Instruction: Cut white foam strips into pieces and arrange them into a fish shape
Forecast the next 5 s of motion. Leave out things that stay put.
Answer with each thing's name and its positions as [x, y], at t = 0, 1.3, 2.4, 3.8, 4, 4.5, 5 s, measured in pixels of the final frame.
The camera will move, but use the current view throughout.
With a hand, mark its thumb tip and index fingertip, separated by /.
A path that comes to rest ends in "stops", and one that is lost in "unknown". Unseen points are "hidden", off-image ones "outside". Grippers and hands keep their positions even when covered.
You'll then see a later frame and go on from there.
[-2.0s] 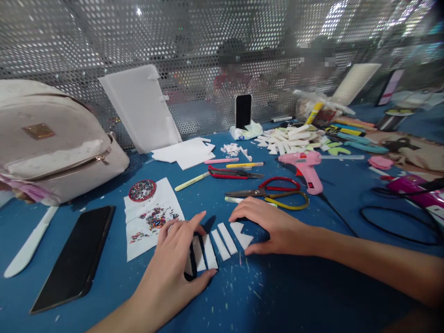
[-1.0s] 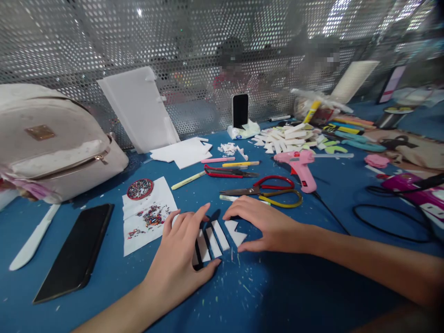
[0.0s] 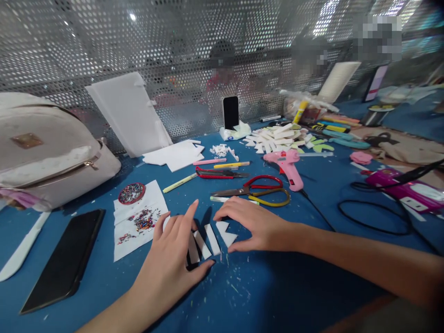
left hand: [205, 253]/[200, 204] [170, 177]/[168, 167] [157, 171]/[155, 168] [144, 157]/[142, 157] [136, 154]/[135, 153] stops
right hand: [228, 253]/[217, 224] [225, 244]/[216, 220] [229, 226]/[221, 217] [229, 215]/[220, 208] [215, 204]/[206, 200] [145, 169]/[146, 163] [148, 160]/[151, 162]

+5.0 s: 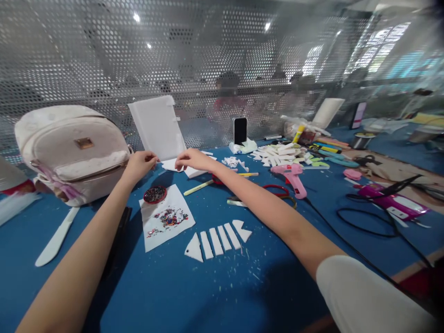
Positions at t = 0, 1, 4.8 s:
thin clear fishing line: [166, 164] [169, 147] [125, 129]
right hand: [174, 165]/[175, 167] [186, 134]/[202, 147] [163, 175]/[163, 173]

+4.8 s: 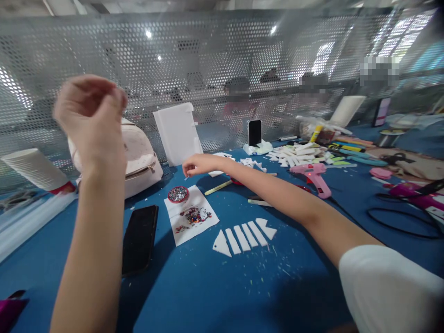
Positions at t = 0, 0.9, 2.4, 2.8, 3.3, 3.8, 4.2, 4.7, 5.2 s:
thin clear fishing line: [154, 134] [202, 147] [196, 143] [198, 137] [195, 145] [193, 147] [213, 149] [247, 222] [245, 226]
right hand: [186, 176]/[185, 174] [203, 151]/[201, 155] [228, 128]/[225, 134] [225, 119]/[223, 126] [223, 134]/[223, 138] [203, 152]/[195, 145] [220, 154]/[219, 156] [273, 213]/[275, 217] [272, 220]/[275, 224]

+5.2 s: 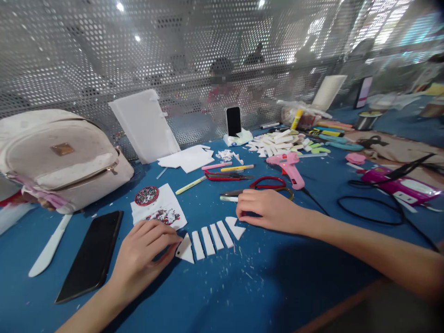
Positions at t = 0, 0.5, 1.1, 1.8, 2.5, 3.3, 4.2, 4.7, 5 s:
scissors with red and yellow handles: [265, 187] [265, 187] [265, 187] [258, 192] [232, 169] [265, 176] [251, 193] stops
thin clear fishing line: [210, 228] [197, 177] [195, 173] [181, 171] [179, 165] [168, 175] [196, 218] [189, 199] [183, 192]
left hand: [175, 243]/[181, 243] [177, 178]/[175, 189] [192, 175]/[192, 178] [181, 168]/[179, 168] [183, 169]/[176, 168] [170, 174]/[164, 179] [195, 225]/[195, 221] [178, 195]/[185, 201] [172, 189]/[178, 191]
right hand: [240, 218]/[243, 222] [210, 184]/[209, 187] [203, 173]/[201, 172] [278, 195]/[269, 189] [224, 174]/[235, 156] [259, 180]/[276, 175] [222, 160]/[220, 155] stops

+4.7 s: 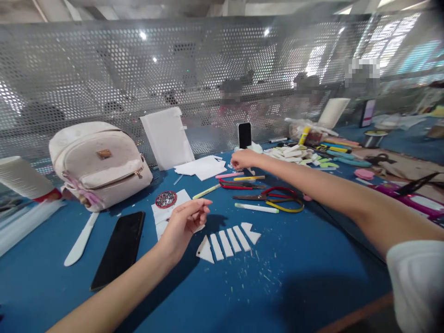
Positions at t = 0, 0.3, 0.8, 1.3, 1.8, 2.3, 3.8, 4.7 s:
thin clear fishing line: [212, 203] [205, 197] [204, 197] [203, 195] [203, 162] [192, 181] [209, 184] [206, 188]
left hand: [203, 198]/[207, 204] [195, 193]/[200, 195] [194, 193]/[198, 194] [192, 192]/[196, 193] [189, 191]/[193, 192] [182, 186]/[186, 187] [205, 198]/[204, 187] [199, 192]/[202, 193]
right hand: [235, 169]/[233, 165] [235, 168]/[233, 164] [235, 171]/[233, 167] [233, 165]/[231, 161] [208, 121]/[210, 120] [196, 168]/[192, 162] [214, 182]/[212, 182] [209, 186]/[207, 188]

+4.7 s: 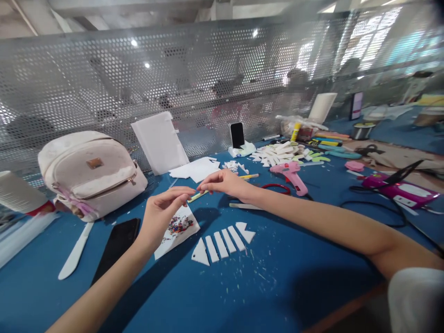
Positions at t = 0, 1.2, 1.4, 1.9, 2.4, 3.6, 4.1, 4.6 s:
thin clear fishing line: [196, 191] [200, 199] [197, 196] [198, 187] [203, 204] [196, 208] stops
left hand: [189, 195]/[192, 196] [197, 203]/[198, 208] [190, 198]/[192, 199] [188, 195]/[190, 198] [206, 212]/[205, 218] [214, 225]/[208, 229] [201, 207]/[196, 216] [202, 208]/[196, 215]
right hand: [199, 188]/[198, 191] [198, 195]/[197, 197] [198, 193]/[198, 196] [205, 172]/[205, 178] [197, 186]/[199, 191] [196, 206]/[195, 208] stops

